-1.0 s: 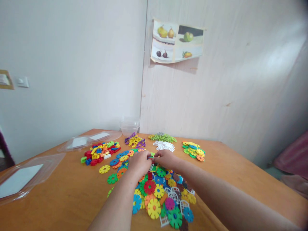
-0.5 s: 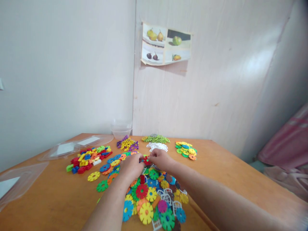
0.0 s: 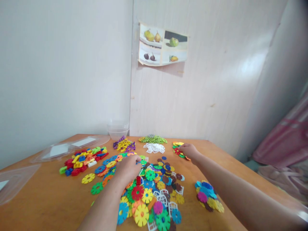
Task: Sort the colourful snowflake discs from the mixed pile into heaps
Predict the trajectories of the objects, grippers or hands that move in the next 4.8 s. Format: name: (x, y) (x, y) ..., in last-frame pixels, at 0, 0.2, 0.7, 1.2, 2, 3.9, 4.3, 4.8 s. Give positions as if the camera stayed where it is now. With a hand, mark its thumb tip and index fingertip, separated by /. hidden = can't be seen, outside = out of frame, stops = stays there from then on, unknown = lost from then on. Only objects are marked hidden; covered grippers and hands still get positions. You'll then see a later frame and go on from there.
red snowflake disc: (179, 151) (186, 156) (185, 156) (191, 157) (188, 158) hidden hidden (189, 160)
left hand: (138, 164)/(140, 163) (138, 164)/(140, 163) (139, 164)/(140, 163) (139, 165)/(140, 164) (138, 164)/(141, 164) (143, 169)/(146, 168) (149, 173)/(149, 168) (146, 168)/(148, 171)
right hand: (179, 150)/(180, 151) (186, 153)/(188, 154) (185, 153)/(187, 155) (193, 157)/(196, 159) (187, 156)/(189, 157) (192, 155)/(193, 155) (172, 159)/(174, 160) (160, 173)/(162, 172)

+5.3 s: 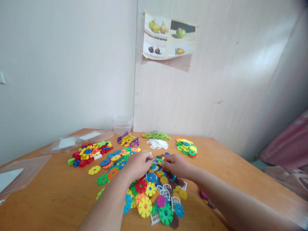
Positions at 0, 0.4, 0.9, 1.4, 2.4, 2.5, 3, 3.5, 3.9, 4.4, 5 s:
left hand: (151, 163)/(154, 163) (157, 160)/(158, 160) (144, 150)/(144, 151) (125, 144)/(125, 143) (76, 163)/(77, 162) (76, 164)/(77, 161) (75, 164)/(78, 161) (87, 162)/(89, 160) (96, 172)/(97, 169) (97, 173)/(94, 174) (100, 171)/(91, 173)
right hand: (162, 164)/(168, 170) (159, 161)/(160, 166) (169, 173)/(169, 180) (169, 176)/(166, 177) (168, 177)/(165, 177) (167, 176)/(165, 176) (168, 176)/(166, 177) (168, 175)/(166, 177) (169, 175)/(166, 177) stops

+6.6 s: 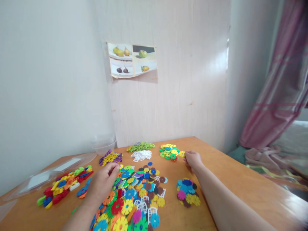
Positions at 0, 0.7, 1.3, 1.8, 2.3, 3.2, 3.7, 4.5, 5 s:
red snowflake disc: (117, 206) (117, 206) (117, 206) (117, 206) (117, 206) outside outside (139, 207) (172, 152)
left hand: (119, 167)/(119, 168) (93, 169)/(94, 171) (103, 175)/(102, 178) (117, 171)/(118, 173) (132, 174)/(133, 176) (140, 170)/(140, 180) (146, 171)/(152, 173) (138, 180)/(139, 181) (134, 171)/(136, 171)
right hand: (185, 156)/(183, 155) (184, 160)/(182, 158) (176, 156)/(176, 160) (171, 159)/(171, 161) (170, 160)/(169, 162) outside outside (143, 203)/(144, 202) (174, 152)/(175, 152)

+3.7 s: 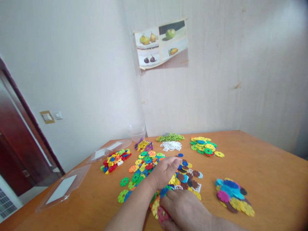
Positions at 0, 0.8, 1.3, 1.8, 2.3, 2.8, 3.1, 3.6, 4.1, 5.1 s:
red snowflake disc: (163, 214) (173, 192) (207, 144) (221, 151) (220, 153) (219, 154) (218, 154) stops
left hand: (179, 160)/(185, 163) (170, 167)/(170, 168) (165, 158)/(167, 159) (159, 157)/(159, 156) (148, 153)/(148, 153) (139, 152)/(140, 154) (142, 149)/(144, 154) (145, 146)/(146, 153) (151, 145)/(151, 152) (160, 153)/(157, 155)
right hand: (167, 221)/(167, 213) (176, 189)/(177, 189) (211, 145)/(211, 145) (226, 151)/(226, 150) (224, 156)/(223, 154) (222, 152)/(221, 152) (221, 152)/(221, 152) (220, 151)/(219, 153) stops

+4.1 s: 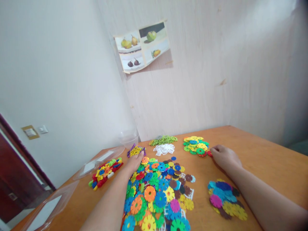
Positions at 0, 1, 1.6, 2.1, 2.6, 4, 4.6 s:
left hand: (143, 151)/(144, 158) (153, 159)/(150, 161) (158, 165)/(156, 168) (159, 177)/(159, 176) (162, 175)/(162, 178) (163, 163)/(163, 162) (161, 163)/(162, 165)

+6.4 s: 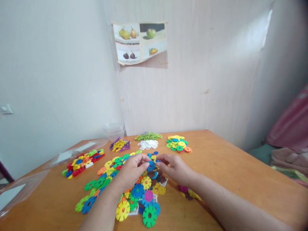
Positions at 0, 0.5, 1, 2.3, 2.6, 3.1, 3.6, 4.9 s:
blue snowflake disc: (151, 166) (171, 148) (189, 147) hidden hidden (187, 149) stops
green snowflake disc: hidden hidden hidden hidden (136, 166) (147, 164) (155, 173) (183, 144)
left hand: (150, 164)/(151, 163) (149, 159)/(148, 158) (135, 158)/(134, 160) (136, 173)/(138, 171) (135, 164)/(136, 167) (147, 163)/(148, 159) (151, 162)/(151, 157) (135, 165)/(135, 163)
right hand: (159, 165)/(156, 163) (174, 148)/(175, 151) (190, 149)/(191, 150) (178, 149)/(177, 149) (173, 152)/(172, 154) (160, 163)/(158, 164) (162, 158)/(164, 161) (186, 143)/(186, 145)

